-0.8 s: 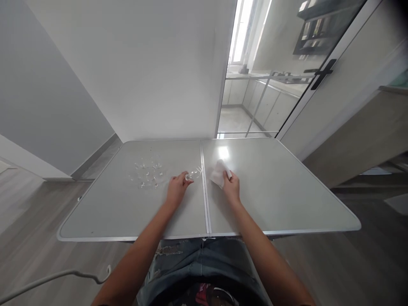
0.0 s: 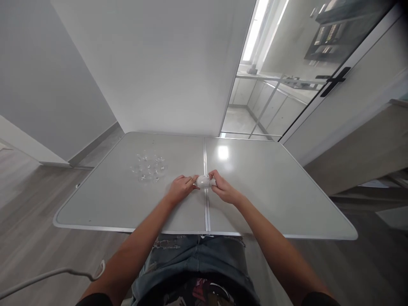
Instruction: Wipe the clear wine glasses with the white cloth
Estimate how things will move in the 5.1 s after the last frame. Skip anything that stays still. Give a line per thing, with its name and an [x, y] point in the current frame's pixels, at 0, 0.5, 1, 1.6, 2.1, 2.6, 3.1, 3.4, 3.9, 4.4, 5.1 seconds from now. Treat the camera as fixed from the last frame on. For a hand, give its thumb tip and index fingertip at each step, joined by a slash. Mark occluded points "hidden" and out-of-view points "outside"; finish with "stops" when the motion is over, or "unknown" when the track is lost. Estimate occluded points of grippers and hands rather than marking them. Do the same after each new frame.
left hand: [197, 185]/[198, 177] [196, 183]/[197, 176] [201, 192]/[202, 181] [194, 181]/[195, 175] [195, 183]/[192, 181] [195, 183]/[194, 178] [196, 186]/[195, 183] [196, 185]/[194, 180] [196, 184]/[194, 180] stops
right hand: [213, 187]/[211, 181] [213, 181]/[210, 170] [217, 188]/[219, 185] [212, 178]/[214, 173] [211, 185]/[212, 181] [213, 180]/[217, 175] [214, 184]/[215, 181] [213, 185]/[215, 181] [213, 185]/[214, 181] [214, 181]/[218, 176] [216, 180]/[223, 176]

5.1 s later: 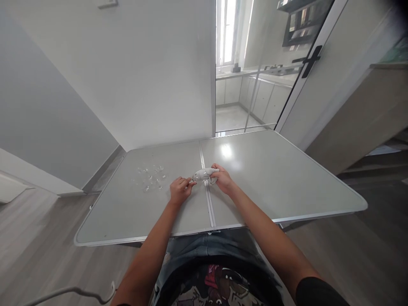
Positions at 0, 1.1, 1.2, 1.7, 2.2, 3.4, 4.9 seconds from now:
white cloth: [207, 174] [208, 174] [206, 178] [212, 167] [200, 177] [201, 170] [201, 175]
left hand: [194, 183]/[192, 182] [195, 184]/[193, 184] [196, 185]/[194, 185] [193, 181]/[192, 181] [195, 186]/[193, 191] [194, 184]/[194, 187] [196, 183]/[194, 185]
right hand: [213, 177]/[218, 172] [215, 176]/[219, 173] [214, 179]/[216, 174] [218, 168]/[217, 163] [208, 185]/[202, 188] [196, 183]/[191, 176] [211, 166]/[199, 166]

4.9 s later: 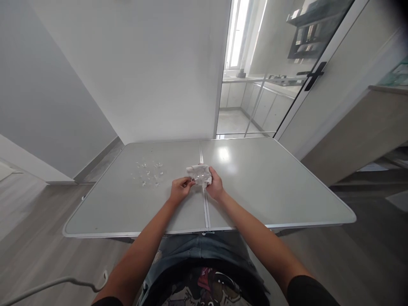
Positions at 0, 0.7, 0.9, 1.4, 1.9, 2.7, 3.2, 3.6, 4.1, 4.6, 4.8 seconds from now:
white cloth: [200, 174] [202, 178] [201, 177] [198, 170] [197, 170] [195, 179] [195, 181] [195, 188] [197, 181] [199, 186] [197, 180]
clear wine glass: [198, 178] [199, 182] [199, 178] [190, 169] [191, 173] [190, 171] [191, 171] [189, 176] stops
left hand: [194, 182]/[192, 184] [197, 187]/[195, 188] [194, 182]/[193, 184] [188, 176]/[190, 181] [192, 182]/[194, 184] [191, 178]/[192, 185] [193, 178]/[183, 181] [184, 174]/[188, 167] [189, 177]/[186, 167] stops
right hand: [211, 167]/[199, 165] [204, 168]/[198, 176] [209, 165]/[197, 169] [198, 179]/[197, 164] [190, 188]/[181, 180] [193, 178]/[190, 177] [193, 183]/[191, 179] [194, 184]/[193, 186] [195, 182]/[195, 181] [197, 177]/[197, 183] [195, 181]/[196, 181]

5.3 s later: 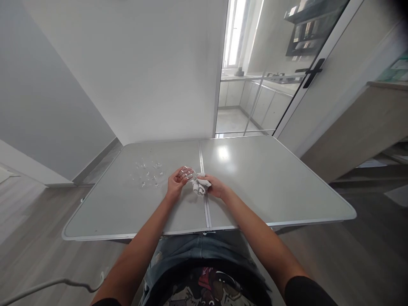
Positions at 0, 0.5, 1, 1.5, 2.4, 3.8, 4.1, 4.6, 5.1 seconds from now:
white cloth: [201, 186] [195, 180] [197, 182] [199, 183] [197, 182] [201, 178] [207, 175] [198, 177] [197, 182]
clear wine glass: [187, 174] [186, 174] [186, 173] [187, 174] [180, 172] [185, 178] [183, 177] [180, 178] [178, 178]
left hand: [187, 179]/[185, 168] [187, 178]/[183, 166] [186, 178]/[183, 167] [187, 179]/[184, 168] [179, 174]/[177, 165] [192, 182]/[192, 177] [190, 179]/[188, 175] [190, 176]/[187, 175] [189, 176]/[187, 174]
right hand: [197, 177]/[197, 182] [195, 181]/[195, 180] [194, 183]/[195, 183] [196, 175]/[198, 180] [195, 190]/[192, 187] [200, 169]/[200, 175] [210, 164]/[208, 170] [197, 173]/[194, 174] [197, 179]/[196, 178]

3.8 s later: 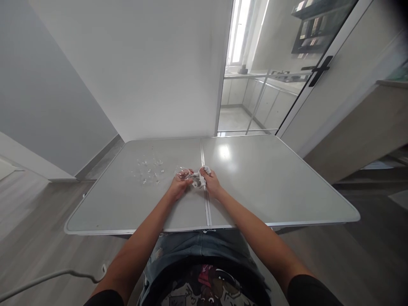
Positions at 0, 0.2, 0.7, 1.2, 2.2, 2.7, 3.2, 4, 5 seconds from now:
clear wine glass: [186, 176] [184, 175] [181, 176] [179, 176] [178, 177] [179, 176] [179, 176] [181, 178] [178, 173]
left hand: [193, 180]/[193, 176] [191, 178]/[189, 173] [191, 174]/[188, 173] [190, 174]/[188, 172] [190, 175]/[187, 174] [190, 174]/[187, 173] [191, 175]/[188, 174] [193, 177]/[190, 175] [188, 172]/[180, 169]
right hand: [201, 168]/[201, 174] [212, 163]/[209, 168] [198, 172]/[195, 172] [198, 177]/[197, 176] [199, 183]/[196, 180] [199, 184]/[194, 177] [199, 183]/[194, 177] [199, 183]/[192, 172] [207, 178]/[204, 173]

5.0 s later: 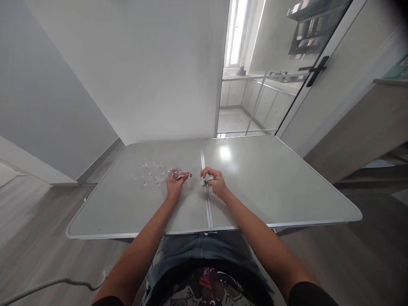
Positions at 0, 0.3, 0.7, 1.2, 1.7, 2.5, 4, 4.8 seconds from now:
white cloth: [208, 180] [208, 186] [202, 185] [211, 176] [226, 171] [231, 179] [205, 178] [203, 188]
clear wine glass: [178, 175] [180, 177] [188, 180] [205, 172] [222, 156] [214, 159] stops
clear wine glass: [156, 177] [156, 177] [156, 177] [156, 177] [156, 177] [156, 177] [197, 183] [201, 189]
left hand: [188, 174]/[181, 172] [190, 176]/[183, 175] [197, 183]/[193, 182] [195, 179]/[196, 180] [196, 179]/[195, 188] [178, 185]/[179, 192] [198, 188]/[194, 177] [201, 197]/[201, 184]
right hand: [207, 180]/[204, 175] [201, 177]/[202, 184] [196, 184]/[194, 181] [207, 173]/[205, 172] [220, 163]/[221, 164] [223, 171]/[228, 167] [206, 181]/[206, 178] [213, 199]/[216, 201]

